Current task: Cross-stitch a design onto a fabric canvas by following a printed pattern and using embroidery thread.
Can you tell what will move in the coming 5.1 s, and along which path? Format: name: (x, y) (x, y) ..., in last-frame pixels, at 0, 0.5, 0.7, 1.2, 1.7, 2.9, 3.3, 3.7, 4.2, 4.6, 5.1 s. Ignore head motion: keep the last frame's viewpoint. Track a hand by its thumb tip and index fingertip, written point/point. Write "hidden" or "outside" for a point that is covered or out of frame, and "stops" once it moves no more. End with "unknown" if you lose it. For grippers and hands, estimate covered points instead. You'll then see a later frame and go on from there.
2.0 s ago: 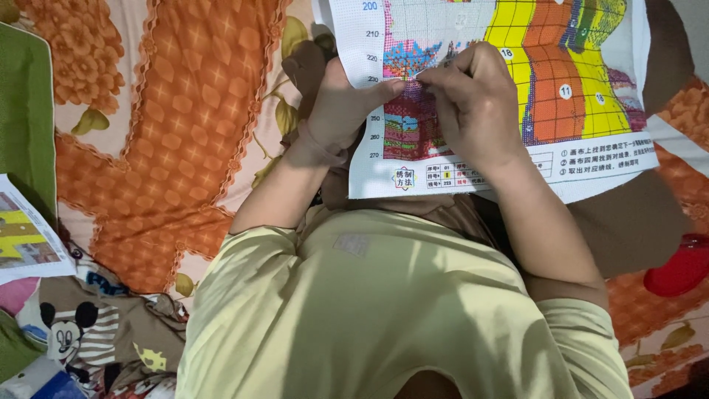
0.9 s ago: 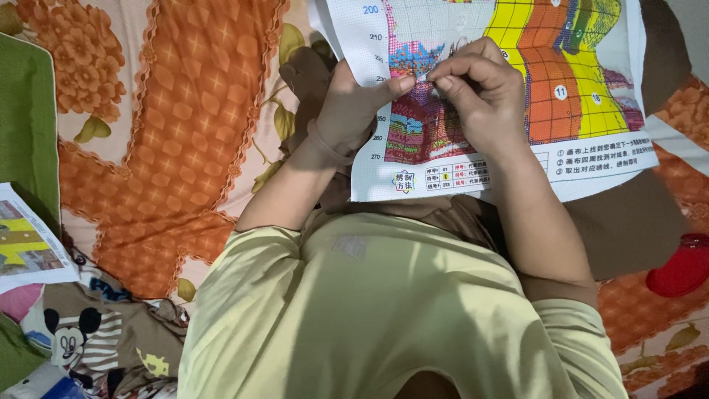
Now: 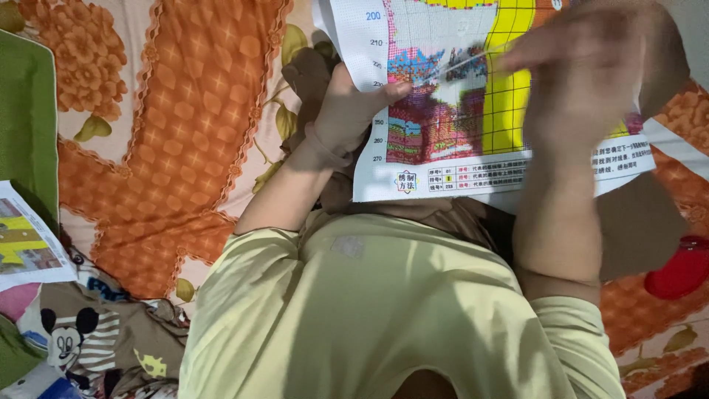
needle with white embroidery thread: (487, 55) (426, 88) (423, 84) (420, 85) (426, 86) (408, 87) (512, 90) (420, 85) stops
left hand: (406, 85)/(396, 37) (410, 83)/(406, 39) (410, 85)/(408, 40) (408, 86)/(403, 45) (413, 85)/(410, 41) (414, 88)/(412, 52) (411, 88)/(400, 48) stops
right hand: (577, 24)/(569, 25) (442, 90)/(433, 91) (444, 83)/(432, 78) (444, 88)/(427, 81) (444, 80)/(434, 82) (419, 88)/(416, 91) (589, 62)/(588, 64) (443, 85)/(431, 79) stops

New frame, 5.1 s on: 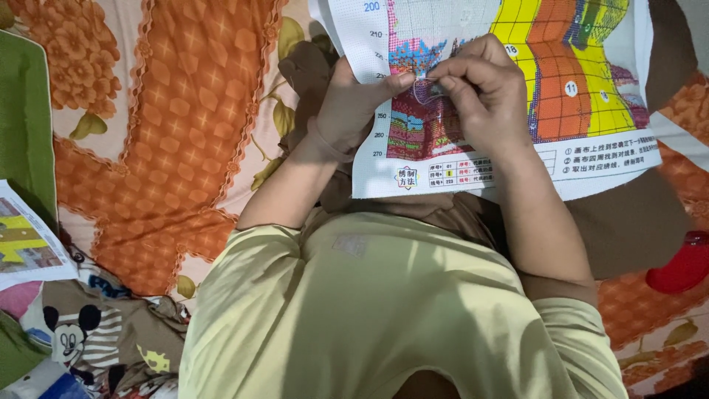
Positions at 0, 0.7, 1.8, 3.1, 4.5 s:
needle with white embroidery thread: (424, 81) (436, 72) (424, 79) (424, 79) (523, 48)
right hand: (440, 74)/(433, 73) (471, 58)/(467, 61) (447, 77)/(433, 70) (438, 71)/(433, 73) (618, 24)/(602, 25)

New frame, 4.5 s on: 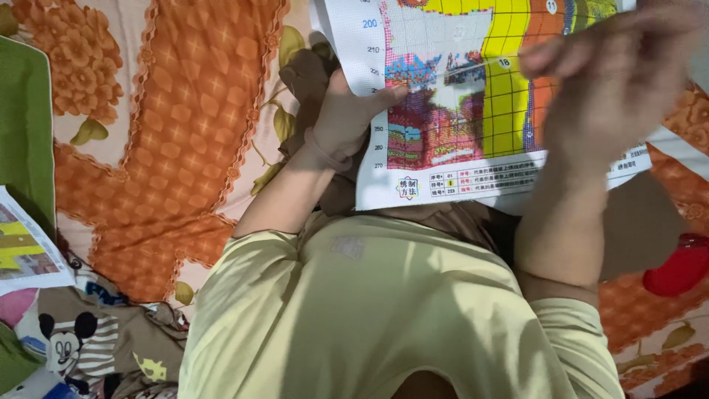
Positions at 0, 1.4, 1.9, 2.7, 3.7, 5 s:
needle with white embroidery thread: (512, 58) (419, 88) (421, 89) (421, 89) (474, 81) (423, 90)
left hand: (403, 91)/(392, 50) (404, 88)/(401, 60) (406, 88)/(402, 58) (409, 90)/(405, 64) (404, 89)/(399, 57) (408, 92)/(405, 54)
right hand: (598, 35)/(585, 36) (434, 86)/(427, 86) (437, 83)/(429, 85) (436, 86)/(430, 86) (522, 60)/(522, 61) (441, 86)/(432, 88)

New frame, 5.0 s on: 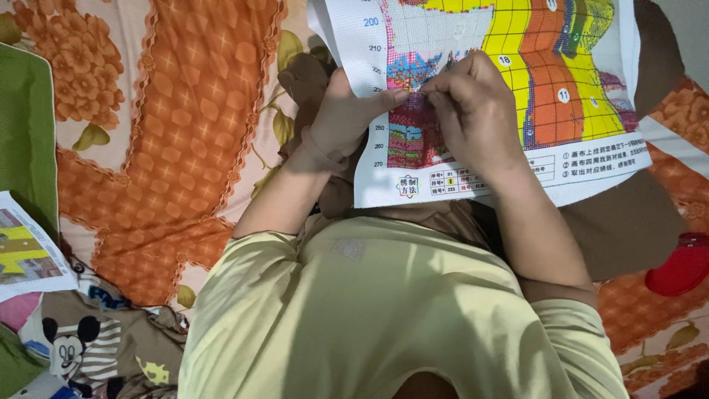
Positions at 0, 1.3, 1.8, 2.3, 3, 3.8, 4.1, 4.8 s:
needle with white embroidery thread: (418, 91) (393, 91) (408, 83) (454, 100) (413, 88) (413, 89) (417, 88) (409, 86)
right hand: (436, 87)/(427, 89) (405, 89)/(404, 92) (423, 86)/(416, 91) (480, 87)/(481, 92) (435, 88)/(420, 80) (431, 85)/(422, 83) (432, 81)/(424, 81) (418, 82)/(419, 84)

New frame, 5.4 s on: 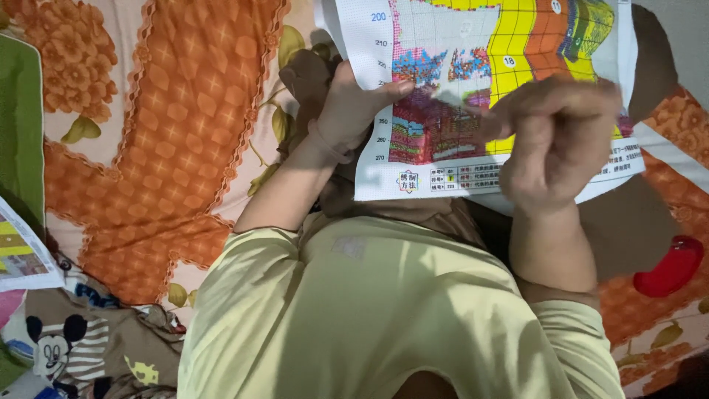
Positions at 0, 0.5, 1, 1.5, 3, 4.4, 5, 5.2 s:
needle with white embroidery thread: (476, 110) (422, 90) (419, 91) (419, 90) (422, 84) (414, 94) (418, 92) (421, 93)
left hand: (409, 88)/(399, 48) (405, 91)/(401, 60) (406, 91)/(402, 61) (406, 91)/(403, 60) (404, 88)/(401, 66) (401, 104)/(404, 77) (407, 93)/(407, 72) (409, 94)/(407, 75)
right hand: (536, 111)/(531, 114) (442, 91)/(435, 86) (443, 94)/(426, 83) (436, 84)/(430, 85) (446, 64)/(442, 67) (437, 95)/(422, 88) (434, 89)/(429, 90) (437, 88)/(429, 89)

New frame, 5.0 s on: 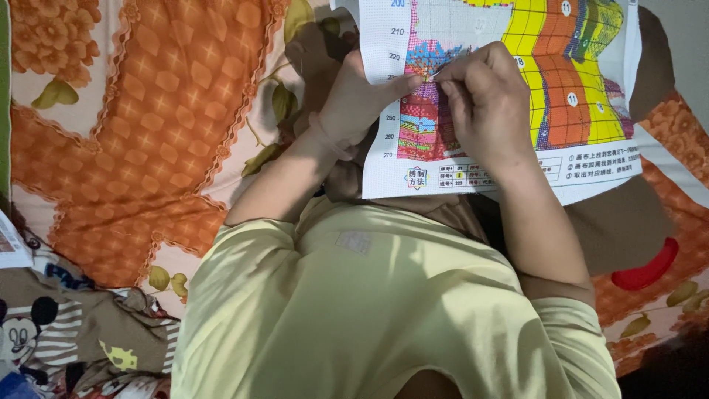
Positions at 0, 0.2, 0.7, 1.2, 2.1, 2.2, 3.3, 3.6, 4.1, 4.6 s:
needle with white embroidery thread: (431, 79) (434, 80) (434, 78) (436, 77) (561, 42) (555, 45) (430, 83) (430, 82) (430, 82) (437, 78)
right hand: (448, 77)/(443, 78) (451, 76)/(442, 77) (451, 78)/(441, 78) (448, 78)/(443, 76) (657, 19)/(646, 22) (640, 27)/(630, 31) (451, 89)/(439, 78) (456, 88)/(439, 78) (454, 87)/(439, 77) (453, 78)/(450, 79)

